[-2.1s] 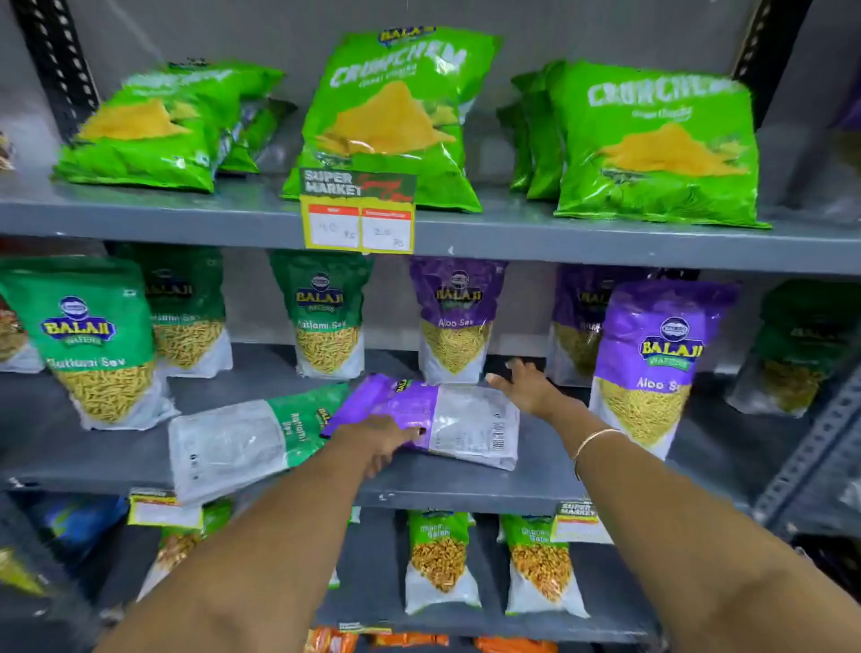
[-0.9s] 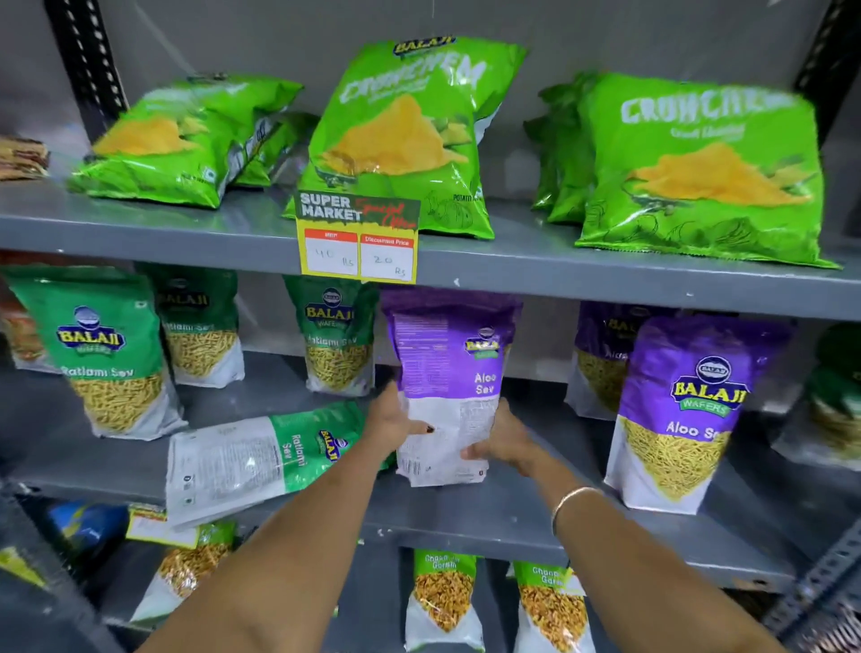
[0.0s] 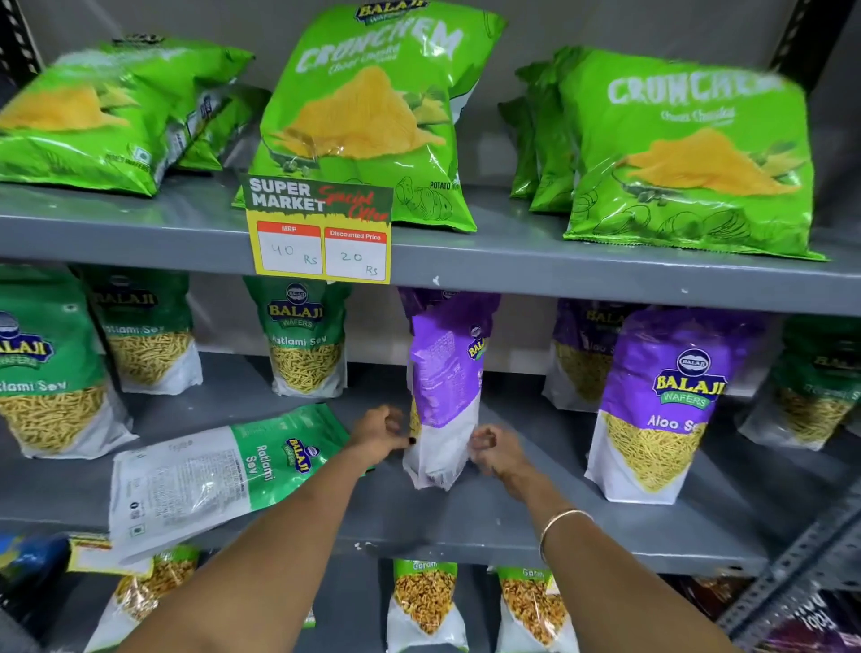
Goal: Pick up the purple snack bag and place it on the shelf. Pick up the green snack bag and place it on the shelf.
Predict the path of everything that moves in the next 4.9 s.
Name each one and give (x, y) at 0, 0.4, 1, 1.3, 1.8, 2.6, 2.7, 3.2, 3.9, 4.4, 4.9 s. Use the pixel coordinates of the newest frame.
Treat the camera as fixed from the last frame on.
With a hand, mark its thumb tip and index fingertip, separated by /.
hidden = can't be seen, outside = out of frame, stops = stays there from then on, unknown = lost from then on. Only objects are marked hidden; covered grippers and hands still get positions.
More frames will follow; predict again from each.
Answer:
green Balaji Ratlami Sev bag: (225, 477) (225, 477) (225, 477) (225, 477) (225, 478) (247, 379) (249, 372) (231, 375) (244, 379) (281, 375) (267, 372)
left hand: (409, 449)/(400, 422) (445, 448)/(417, 411) (432, 434)/(405, 413) (422, 430)/(403, 414) (206, 439)/(192, 445) (211, 437)/(215, 406) (219, 431)/(214, 404) (184, 440)/(192, 426) (219, 453)/(237, 388) (243, 417)/(243, 387) (217, 442)/(211, 434)
right hand: (467, 464)/(466, 444) (434, 474)/(466, 433) (464, 455)/(463, 420) (464, 447)/(459, 427) (307, 468)/(303, 495) (249, 392)/(289, 375) (253, 394)/(292, 371) (253, 393)/(287, 414) (195, 461)/(263, 413) (296, 432)/(328, 397) (300, 465)/(331, 472)

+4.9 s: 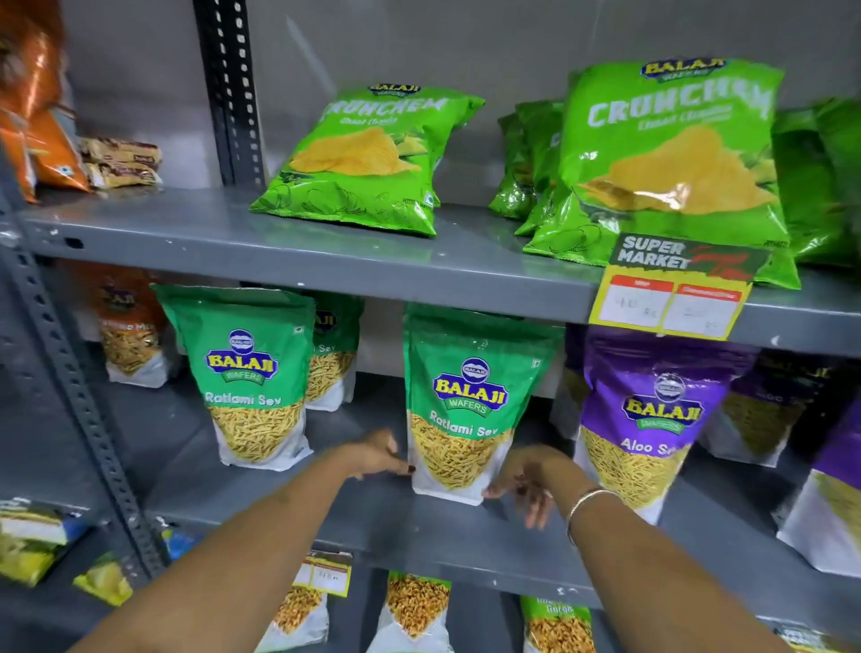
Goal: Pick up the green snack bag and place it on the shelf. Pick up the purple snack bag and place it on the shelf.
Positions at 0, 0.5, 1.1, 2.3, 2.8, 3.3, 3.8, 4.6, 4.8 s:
purple Balaji Aloo Sev bag: (650, 424) (650, 424) (650, 424) (650, 424) (650, 424) (650, 424) (650, 424) (640, 425) (659, 444)
green Balaji Ratlami Sev bag: (468, 403) (462, 400) (462, 400) (462, 400) (465, 411) (463, 437) (462, 436) (411, 439) (411, 439)
green Balaji Ratlami Sev bag: (246, 374) (255, 377) (256, 398) (227, 412) stops
left hand: (413, 468)/(398, 459) (235, 451)/(225, 421) (216, 479)/(224, 453) (348, 499)/(339, 491) (428, 478)/(412, 451) (425, 514)/(401, 477) (406, 543)/(387, 526) (611, 494)/(593, 465) (632, 522)/(593, 481)
right hand: (487, 498)/(508, 506) (279, 438)/(314, 411) (245, 476)/(290, 439) (443, 499)/(457, 497) (473, 493)/(495, 453) (459, 528)/(496, 473) (486, 525)/(524, 489) (653, 501)/(649, 470) (682, 527)/(677, 488)

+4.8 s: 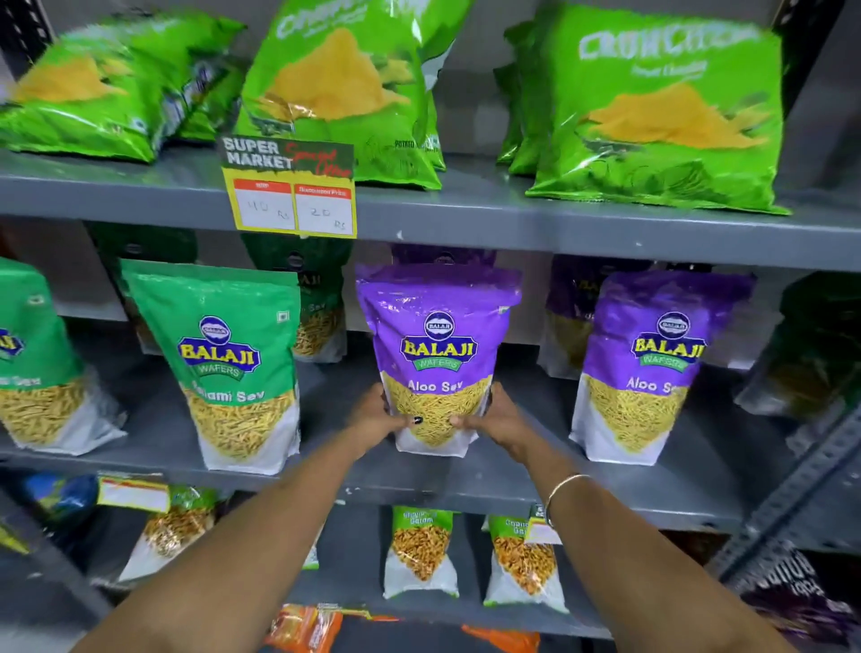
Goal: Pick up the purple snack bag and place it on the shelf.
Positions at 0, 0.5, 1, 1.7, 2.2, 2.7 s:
purple Balaji Aloo Sev bag: (437, 358) (444, 384) stops
purple Balaji Aloo Sev bag: (650, 366) (650, 366) (650, 366) (636, 369) (654, 399) (651, 397)
left hand: (416, 429)/(399, 399) (424, 456)/(403, 415) (468, 509)/(450, 523) (616, 445)/(587, 424) (631, 473)/(602, 452) (627, 468)/(593, 444)
right hand: (456, 430)/(459, 398) (459, 456)/(472, 414) (549, 448)/(576, 439) (659, 452)/(667, 424) (678, 482)/(689, 448) (675, 477)/(689, 449)

